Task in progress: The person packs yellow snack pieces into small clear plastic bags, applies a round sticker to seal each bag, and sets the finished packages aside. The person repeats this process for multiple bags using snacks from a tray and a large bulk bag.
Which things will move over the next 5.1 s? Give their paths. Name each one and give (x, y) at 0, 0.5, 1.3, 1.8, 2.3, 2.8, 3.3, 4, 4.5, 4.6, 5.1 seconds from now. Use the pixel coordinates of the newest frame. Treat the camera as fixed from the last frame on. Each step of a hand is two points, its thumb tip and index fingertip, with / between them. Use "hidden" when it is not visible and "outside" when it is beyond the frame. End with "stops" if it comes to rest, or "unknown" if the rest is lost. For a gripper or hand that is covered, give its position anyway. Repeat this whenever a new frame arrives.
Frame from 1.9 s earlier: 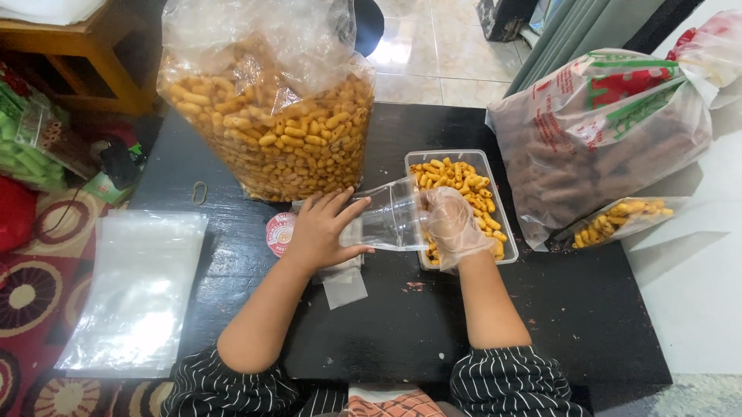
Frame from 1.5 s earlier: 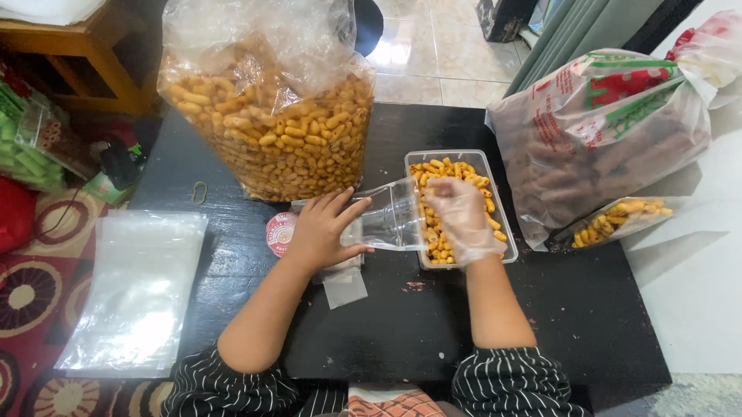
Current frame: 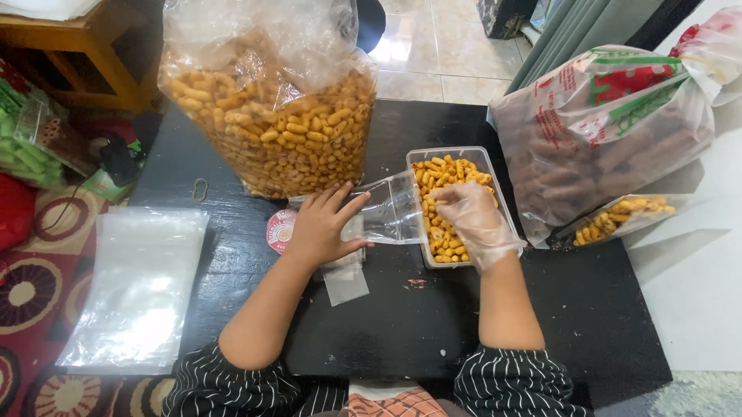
yellow snack piece: hidden hidden hidden hidden hidden hidden hidden (386, 225) (351, 229) stops
right hand: (436, 212)/(431, 194) (438, 204)/(438, 194) (434, 199)/(440, 195) (411, 181)/(415, 175) (424, 208)/(428, 185) (462, 249)/(465, 228) (449, 225)/(445, 213) (425, 201)/(428, 188) (439, 217)/(441, 209) (435, 219)/(435, 211) (416, 204)/(417, 190)

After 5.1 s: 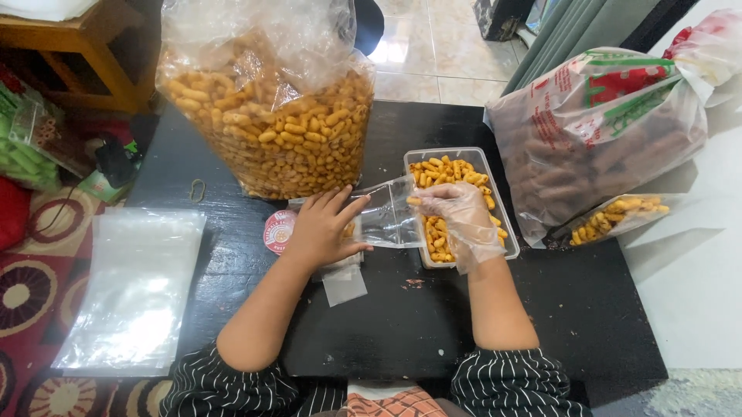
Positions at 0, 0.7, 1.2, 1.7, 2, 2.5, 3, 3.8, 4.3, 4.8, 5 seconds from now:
yellow snack piece: (414, 200) (354, 231) (353, 231) hidden hidden hidden hidden hidden hidden hidden hidden
yellow snack piece: hidden (427, 210) (397, 207) (363, 230) stops
yellow snack piece: hidden hidden hidden hidden hidden (392, 215) (373, 229) stops
yellow snack piece: hidden hidden hidden hidden hidden hidden hidden hidden hidden (417, 204) (387, 224)
right hand: (414, 203)/(415, 190) (419, 221)/(419, 213) (408, 211)/(411, 191) (446, 218)/(441, 208) (445, 212)/(442, 204) (409, 212)/(416, 199) (426, 231)/(423, 225) (407, 216)/(412, 201) (431, 233)/(432, 217) (419, 215)/(423, 195) (418, 203)/(415, 189)

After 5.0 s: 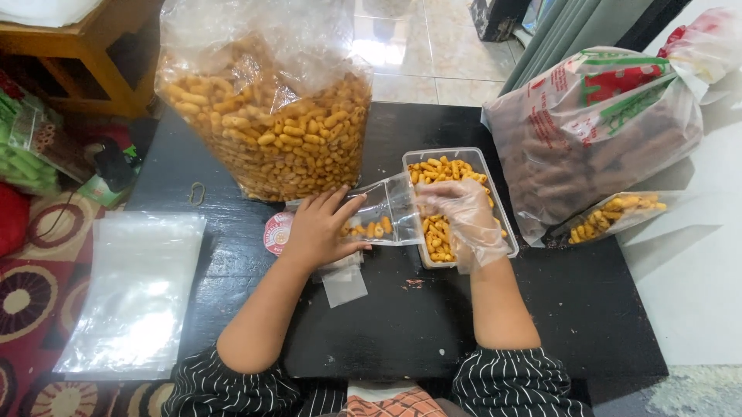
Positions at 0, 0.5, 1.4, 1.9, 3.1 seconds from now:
small clear plastic bag: (378, 212) (364, 197) (378, 212) stops
left hand: (368, 247)/(365, 197) (369, 246)/(343, 177) (372, 247)/(365, 192) stops
right hand: (416, 204)/(413, 189) (428, 228)/(421, 222) (431, 189)/(435, 175) (452, 208)/(452, 205) (443, 203)/(452, 198)

